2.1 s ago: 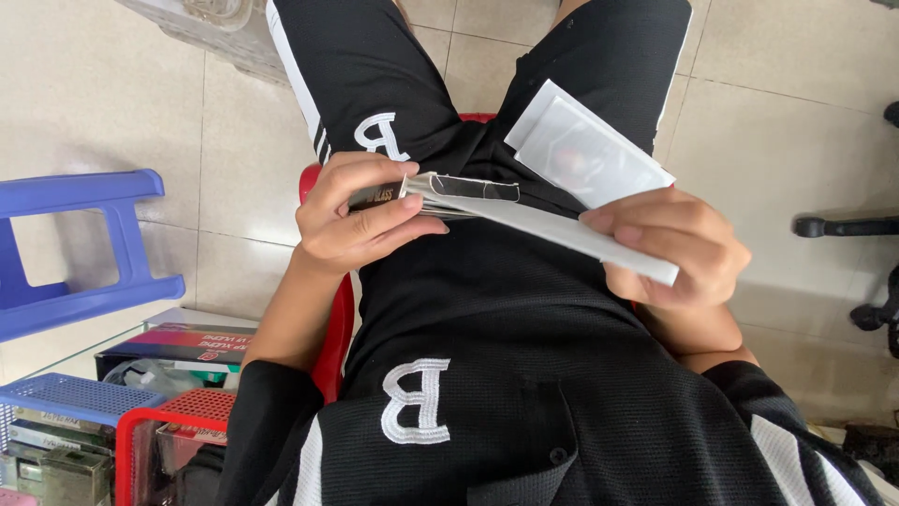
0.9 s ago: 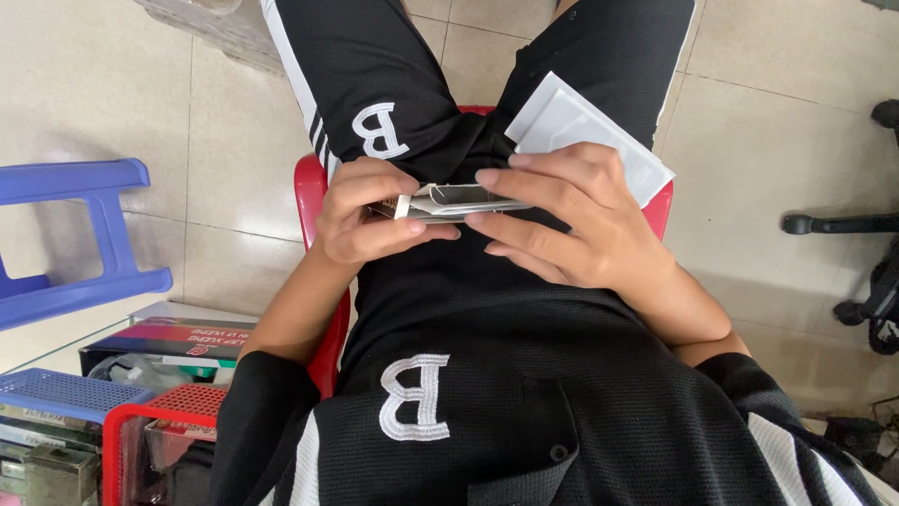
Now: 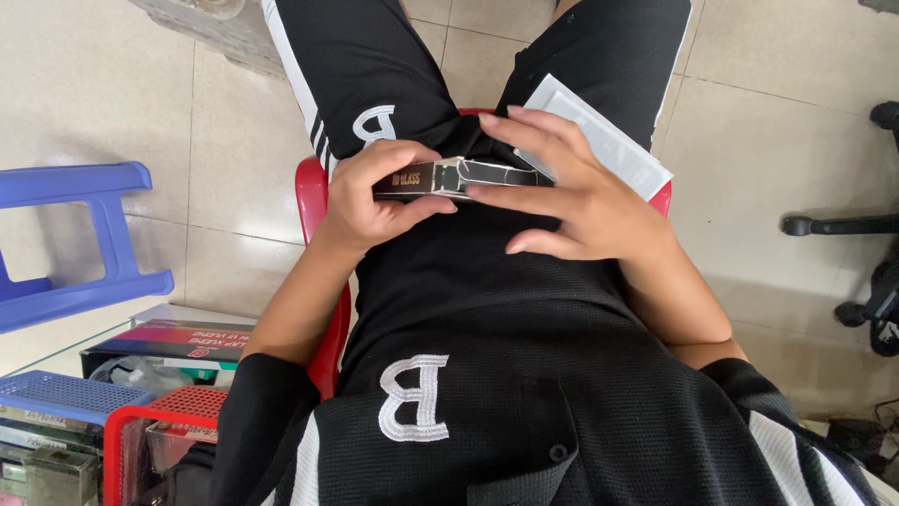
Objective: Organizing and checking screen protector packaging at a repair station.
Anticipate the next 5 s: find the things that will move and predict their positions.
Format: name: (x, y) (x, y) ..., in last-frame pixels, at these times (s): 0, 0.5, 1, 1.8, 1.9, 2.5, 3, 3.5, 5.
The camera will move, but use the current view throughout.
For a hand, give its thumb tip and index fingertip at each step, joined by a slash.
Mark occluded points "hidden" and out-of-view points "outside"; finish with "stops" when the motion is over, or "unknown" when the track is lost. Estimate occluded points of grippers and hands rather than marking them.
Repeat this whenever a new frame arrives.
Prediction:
black screen protector box: (452, 177) (403, 179) (401, 187) (330, 247) stops
white protector sleeve: (601, 141) (587, 150) (605, 154) (587, 246) (601, 222) (533, 200) (532, 211) (465, 66) outside
HD Glass gorilla screen protector: hidden hidden hidden hidden hidden hidden hidden (818, 104) (441, 62)
left hand: (451, 210)/(411, 162) (417, 154)/(405, 110) (423, 164)/(412, 111) (550, 306)/(621, 139) (568, 297)/(651, 151) (532, 260)/(586, 162) (518, 265)/(565, 175) (480, 159)/(509, 86) (346, 13)/outside
right hand: (504, 248)/(486, 192) (595, 194)/(631, 123) (651, 153)/(672, 130) (650, 219)/(711, 175) (662, 233)/(729, 187) (617, 181)/(622, 169) (601, 210)/(608, 192) outside (452, 288)/(406, 205)

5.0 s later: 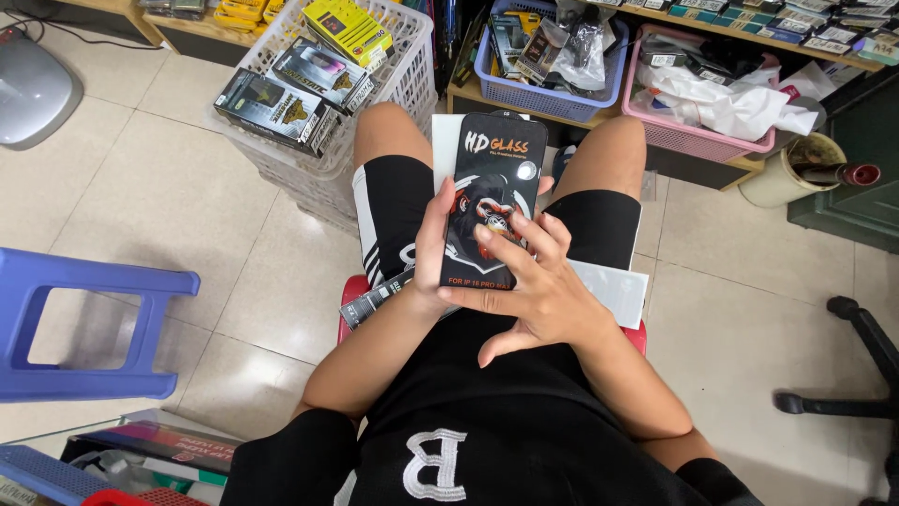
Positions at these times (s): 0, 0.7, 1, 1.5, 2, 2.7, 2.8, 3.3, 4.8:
black screen protector box: (377, 299) (377, 299) (377, 299) (377, 299) (377, 299) (377, 299) (377, 299) (377, 299) (447, 229)
white protector sleeve: (447, 148) (518, 187) (547, 204) (539, 244) (555, 241) (518, 241) (515, 239) (512, 231) (505, 328)
HD Glass gorilla screen protector: (492, 204) (542, 247) (555, 257) (573, 266) (736, 254) (622, 225) (609, 218) (573, 215) hidden
left hand: (442, 173)/(526, 169) (503, 212)/(562, 236) (529, 233)/(574, 266) (539, 235)/(555, 218) (524, 238)/(527, 201) (535, 242)/(529, 223) (528, 237)/(523, 218) (521, 228)/(516, 208) (441, 294)/(422, 277)
right hand: (478, 365)/(453, 292) (599, 281)/(538, 192) (673, 184)/(616, 145) (594, 252)/(606, 229) (852, 270)/(892, 237) (692, 228)/(742, 213) (684, 240)/(716, 216) (605, 241)/(611, 217) (513, 338)/(522, 326)

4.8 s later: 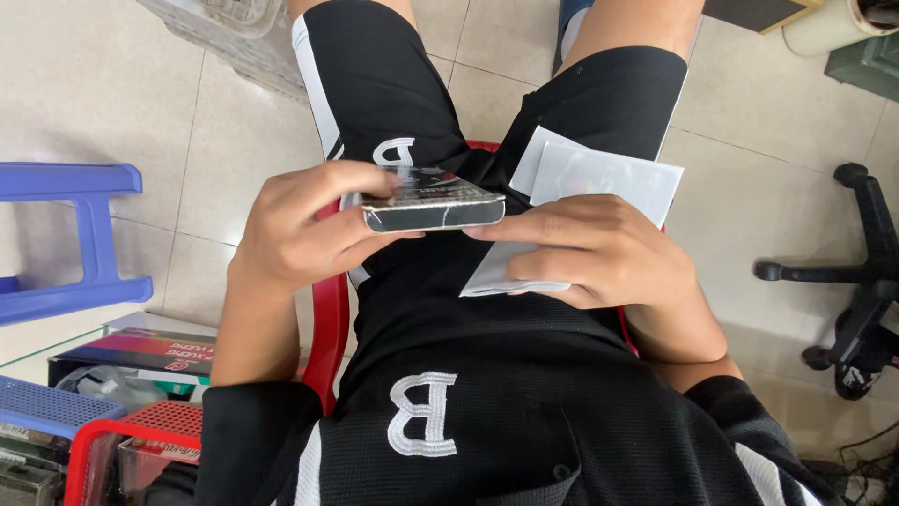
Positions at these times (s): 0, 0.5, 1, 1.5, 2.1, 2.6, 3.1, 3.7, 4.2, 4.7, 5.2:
white protector sleeve: (503, 271) (466, 256) (472, 271) (530, 220) (500, 207) (494, 206) (489, 202) (494, 196) (487, 247) (483, 248) (475, 242)
left hand: (419, 227)/(393, 208) (408, 229)/(399, 227) (409, 243)/(403, 232) (401, 224)/(394, 220) (391, 221)/(377, 227) (384, 210)/(356, 224) (375, 196)/(353, 212) (413, 255)/(381, 227) (370, 249)/(375, 233) (368, 217)/(356, 218) (385, 206)/(365, 202)
right hand: (513, 285)/(525, 269) (508, 240)/(500, 236) (505, 254)/(498, 246) (509, 259)/(508, 259) (502, 254)/(491, 254) (499, 254)/(487, 252) (494, 247)/(484, 245) (512, 242)/(498, 243) (515, 252)/(499, 253) (508, 242)/(496, 246) (494, 242)/(488, 240)

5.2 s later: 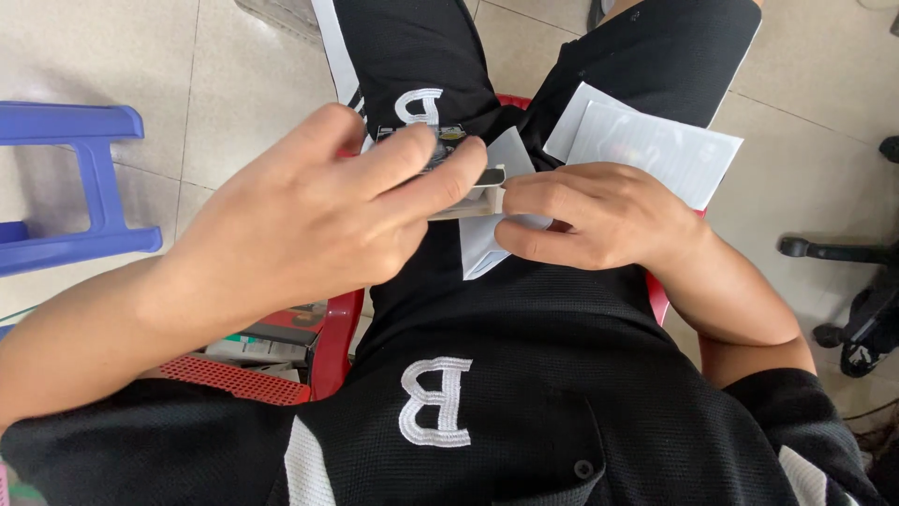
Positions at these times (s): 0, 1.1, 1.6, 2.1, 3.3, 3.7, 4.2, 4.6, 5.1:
black screen protector box: (457, 176) (458, 161) (463, 166) (458, 177) (488, 136) (450, 137) (424, 174) (398, 207) (398, 207)
white protector sleeve: (492, 225) (492, 217) (495, 216) (532, 247) hidden hidden hidden hidden hidden
white protector sleeve: (656, 150) (656, 150) (656, 150) (656, 150) (656, 150) (644, 155) (665, 150) (635, 212) (628, 205)
left hand: (394, 188)/(370, 182) (369, 156)/(355, 149) (407, 190)/(402, 177) (410, 186)/(417, 172) (457, 163)/(457, 99) (425, 124)/(431, 52) (424, 155)/(424, 113) (543, 297)/(617, 157) (576, 265)/(648, 181)
right hand: (512, 225)/(506, 224) (516, 211)/(505, 211) (523, 211)/(510, 211) (606, 268)/(594, 226) (584, 209)/(592, 124) (644, 170)/(703, 106) (731, 144)/(746, 133) (790, 178)/(853, 164) (804, 148)/(769, 138)

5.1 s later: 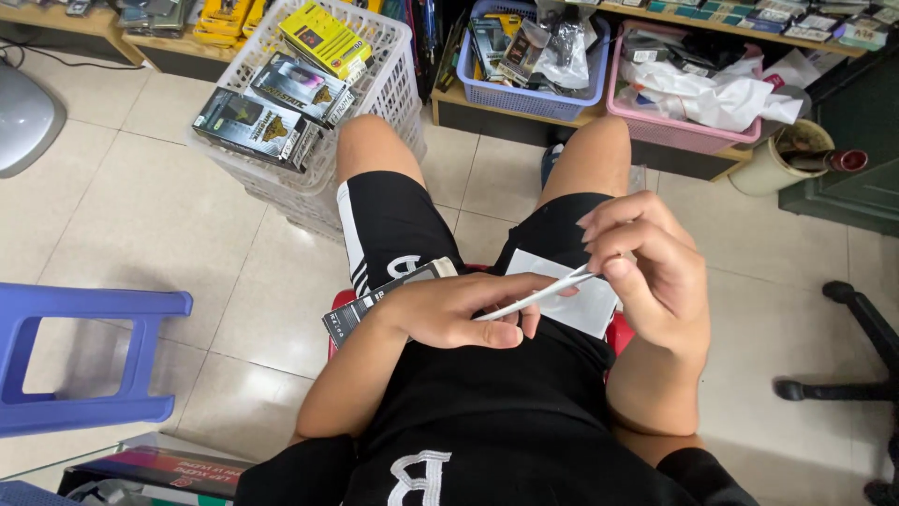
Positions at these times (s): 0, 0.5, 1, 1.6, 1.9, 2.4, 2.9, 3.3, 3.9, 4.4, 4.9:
white protector sleeve: (537, 295) (522, 294) (530, 302) (544, 305) (509, 266) (541, 233) (406, 149) (419, 149) (473, 169) (528, 208) (498, 246)
HD Glass gorilla screen protector: hidden hidden hidden (611, 294) (696, 231) (564, 273) (467, 195) (474, 195) (507, 223) (547, 256) (563, 262)
left hand: (515, 337)/(567, 288) (510, 331)/(545, 289) (512, 341)/(545, 288) (520, 341)/(548, 293) (484, 293)/(512, 253) (517, 281)/(576, 283) (418, 200)/(498, 190) (421, 192)/(507, 180) (461, 220)/(521, 221) (506, 261)/(554, 282) (499, 249)/(497, 210)
right hand: (612, 255)/(605, 253) (580, 281)/(582, 266) (594, 306)/(595, 288) (625, 306)/(621, 284) (814, 213)/(798, 209) (618, 206)/(621, 197) (497, 337)/(477, 267) (465, 370)/(430, 304) (530, 332)/(483, 237) (612, 219)/(602, 170) (597, 255)/(604, 226)

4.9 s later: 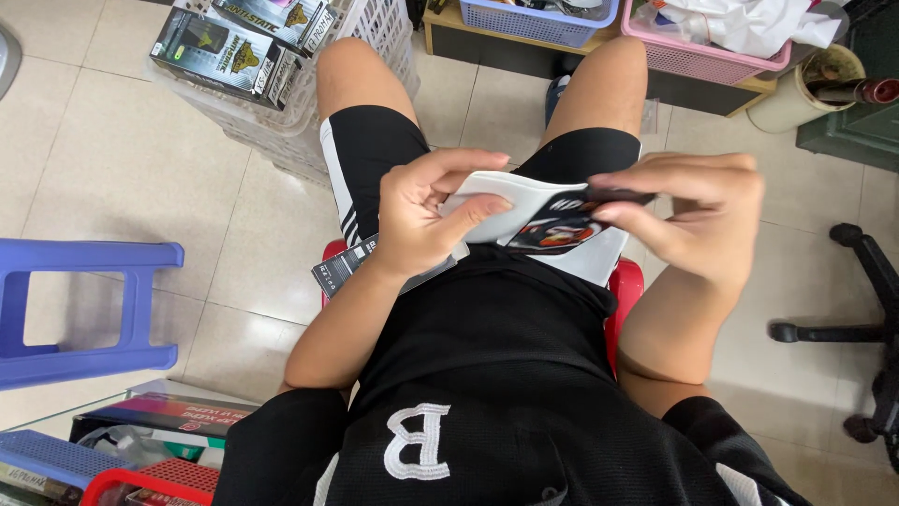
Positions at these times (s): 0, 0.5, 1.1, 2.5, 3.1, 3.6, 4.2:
black screen protector box: (358, 267) (358, 267) (358, 267) (425, 265) (437, 249) (454, 230) (454, 234)
white protector sleeve: (499, 201) (508, 203) (506, 193) (548, 233) (553, 305) (542, 277) (544, 281)
HD Glass gorilla screen protector: (569, 219) (704, 200) (608, 180) hidden hidden hidden hidden
left hand: (499, 204)/(499, 160) (498, 202)/(495, 158) (506, 197)/(501, 174) (444, 276)/(447, 221) (445, 269)/(428, 212) (439, 258)/(435, 242) (438, 270)/(428, 249)
right hand: (607, 212)/(617, 179) (817, 212)/(854, 188) (674, 195)/(720, 171) (597, 220)/(615, 208) (659, 359)/(662, 316) (604, 305)/(651, 290) (643, 312)/(649, 285)

